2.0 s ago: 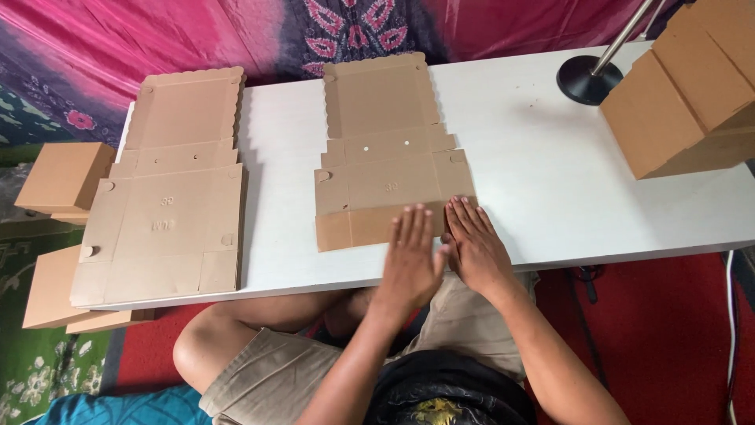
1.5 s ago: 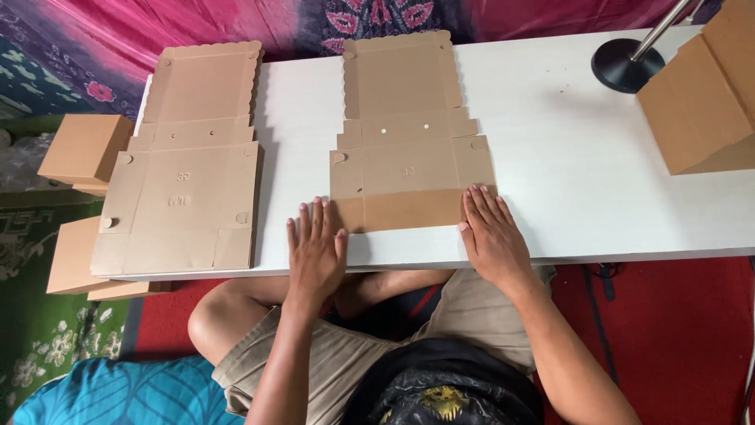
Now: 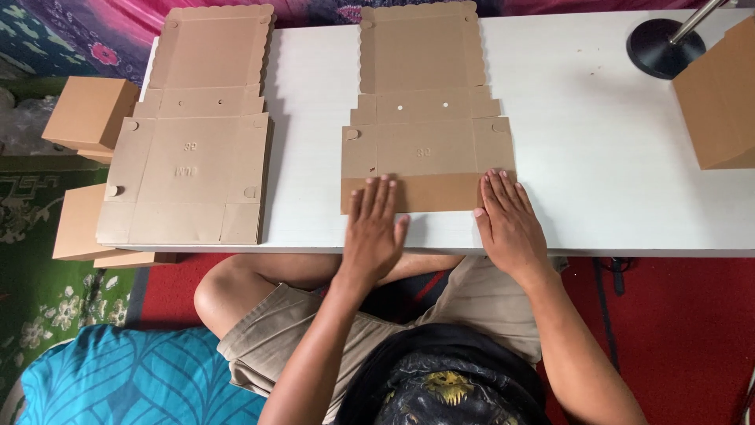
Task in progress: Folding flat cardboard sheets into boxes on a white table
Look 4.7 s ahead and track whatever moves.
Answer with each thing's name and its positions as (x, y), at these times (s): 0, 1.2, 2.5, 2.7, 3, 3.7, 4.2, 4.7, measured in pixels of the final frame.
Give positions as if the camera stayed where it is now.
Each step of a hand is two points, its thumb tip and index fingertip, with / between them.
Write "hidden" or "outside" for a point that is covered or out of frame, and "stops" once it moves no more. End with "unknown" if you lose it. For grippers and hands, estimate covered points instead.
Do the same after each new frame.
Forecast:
left hand: (406, 214)/(393, 182) (366, 196)/(340, 176) (457, 226)/(436, 186) (458, 227)/(443, 190) (393, 216)/(377, 184) (427, 223)/(411, 190) (434, 213)/(413, 178) (399, 217)/(384, 185)

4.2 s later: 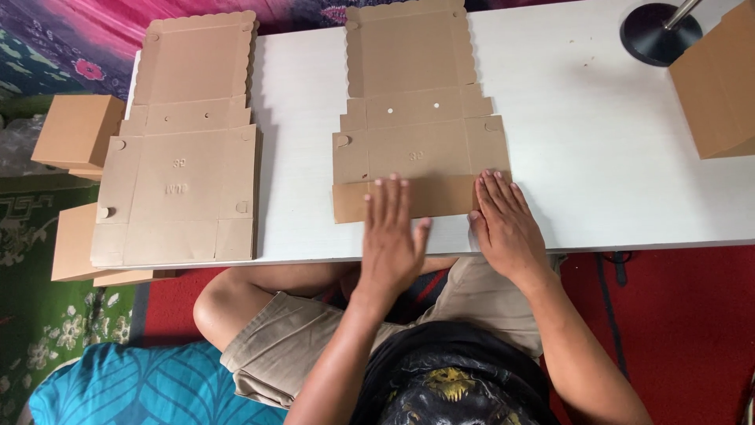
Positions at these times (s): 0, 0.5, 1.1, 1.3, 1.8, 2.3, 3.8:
left hand: (427, 216)/(405, 181) (394, 222)/(376, 189) (344, 222)/(317, 183) (337, 225)/(313, 185) (335, 248)/(346, 247) (332, 238)/(337, 223) (371, 222)/(378, 208)
right hand: (471, 212)/(479, 179) (471, 214)/(478, 182) (504, 203)/(520, 172) (519, 208)/(539, 161) (520, 228)/(504, 221) (512, 218)/(507, 197) (481, 217)/(474, 207)

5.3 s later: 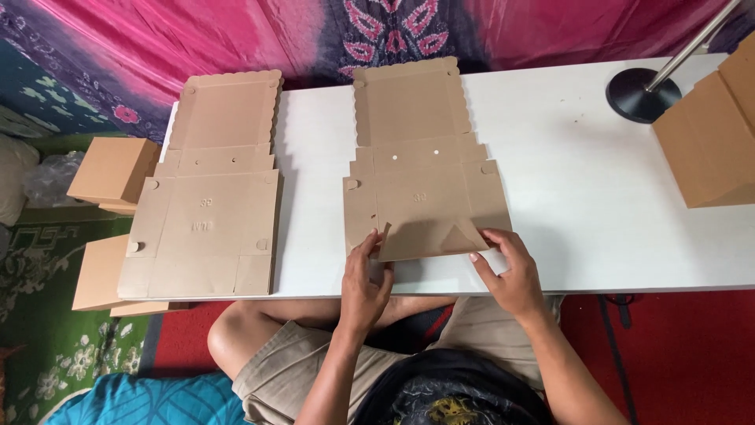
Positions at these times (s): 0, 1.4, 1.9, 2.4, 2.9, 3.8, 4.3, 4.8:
left hand: (388, 271)/(375, 231) (390, 269)/(385, 229) (391, 270)/(386, 230) (381, 263)/(374, 220) (389, 248)/(384, 215) (384, 247)/(369, 209) (368, 232)/(349, 205) (376, 281)/(375, 245)
right hand: (472, 256)/(481, 235) (470, 254)/(475, 222) (470, 253)/(471, 237) (474, 245)/(481, 214) (476, 240)/(489, 205) (475, 240)/(479, 207) (500, 223)/(507, 195) (487, 269)/(503, 241)

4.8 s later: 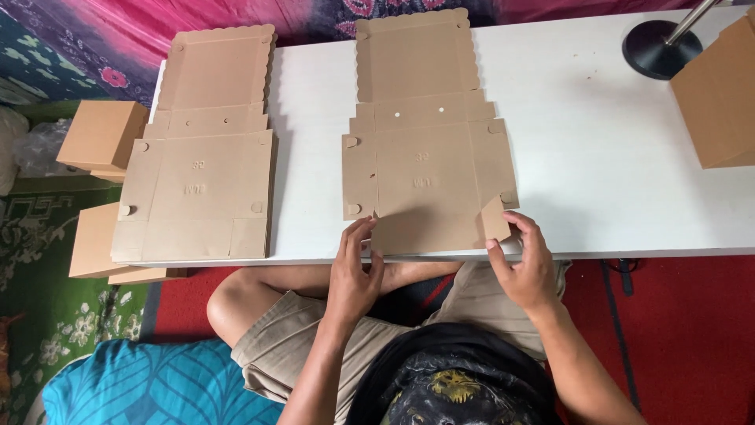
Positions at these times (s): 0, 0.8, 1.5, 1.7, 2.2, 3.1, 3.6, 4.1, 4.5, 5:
left hand: (376, 254)/(374, 218) (360, 204)/(346, 193) (374, 222)/(365, 191) (370, 219)/(378, 187) (374, 216)/(385, 191) (391, 200)/(399, 189) (398, 184)/(398, 157) (397, 176)/(396, 157) (454, 183)/(449, 149) (458, 187)/(449, 152)
right hand: (490, 242)/(507, 213) (508, 198)/(528, 184) (506, 207)/(530, 174) (494, 208)/(517, 169) (489, 208)/(494, 184) (494, 186)/(490, 163) (467, 179)/(466, 168) (464, 176)/(463, 158) (461, 173)/(460, 155) (468, 164)/(464, 155)

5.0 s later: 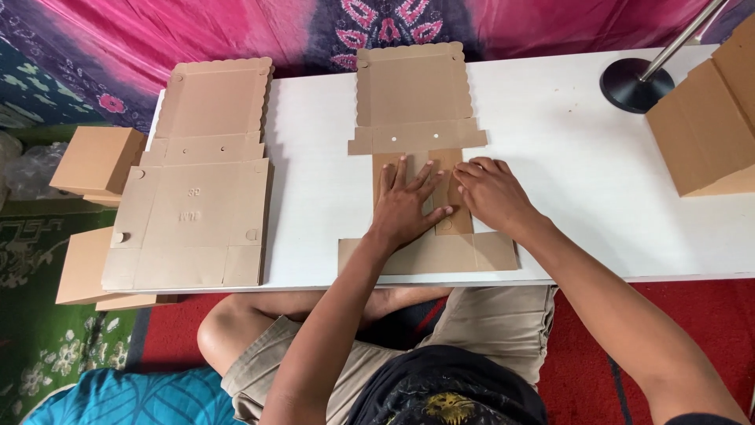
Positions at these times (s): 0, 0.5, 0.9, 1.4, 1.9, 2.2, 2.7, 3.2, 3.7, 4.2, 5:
left hand: (452, 210)/(443, 175) (451, 209)/(443, 176) (451, 210)/(444, 175) (449, 209)/(443, 175) (450, 207)/(442, 174) (444, 205)/(441, 176) (436, 201)/(441, 172) stops
right hand: (462, 187)/(457, 178) (466, 199)/(458, 187) (467, 190)/(453, 175) (475, 226)/(458, 206) (464, 183)/(452, 164) (472, 244)/(460, 221) (462, 176)/(452, 158) (467, 250)/(458, 224) (453, 170)/(448, 154) (467, 243)/(456, 219) (466, 249)/(458, 222)

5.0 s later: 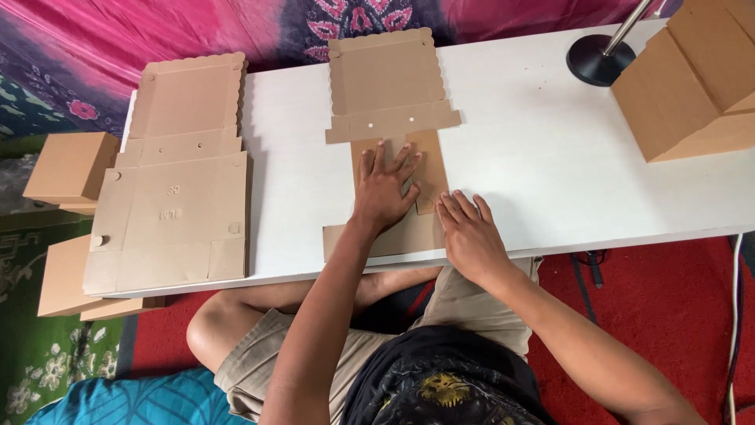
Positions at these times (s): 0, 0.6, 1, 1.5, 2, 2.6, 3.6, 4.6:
right hand: (448, 231)/(439, 206) (435, 166)/(427, 148) (448, 223)/(439, 199) (436, 175)/(428, 154) (439, 180)/(427, 160) (453, 229)/(440, 203) (445, 193)/(434, 174) (440, 176)/(432, 157)

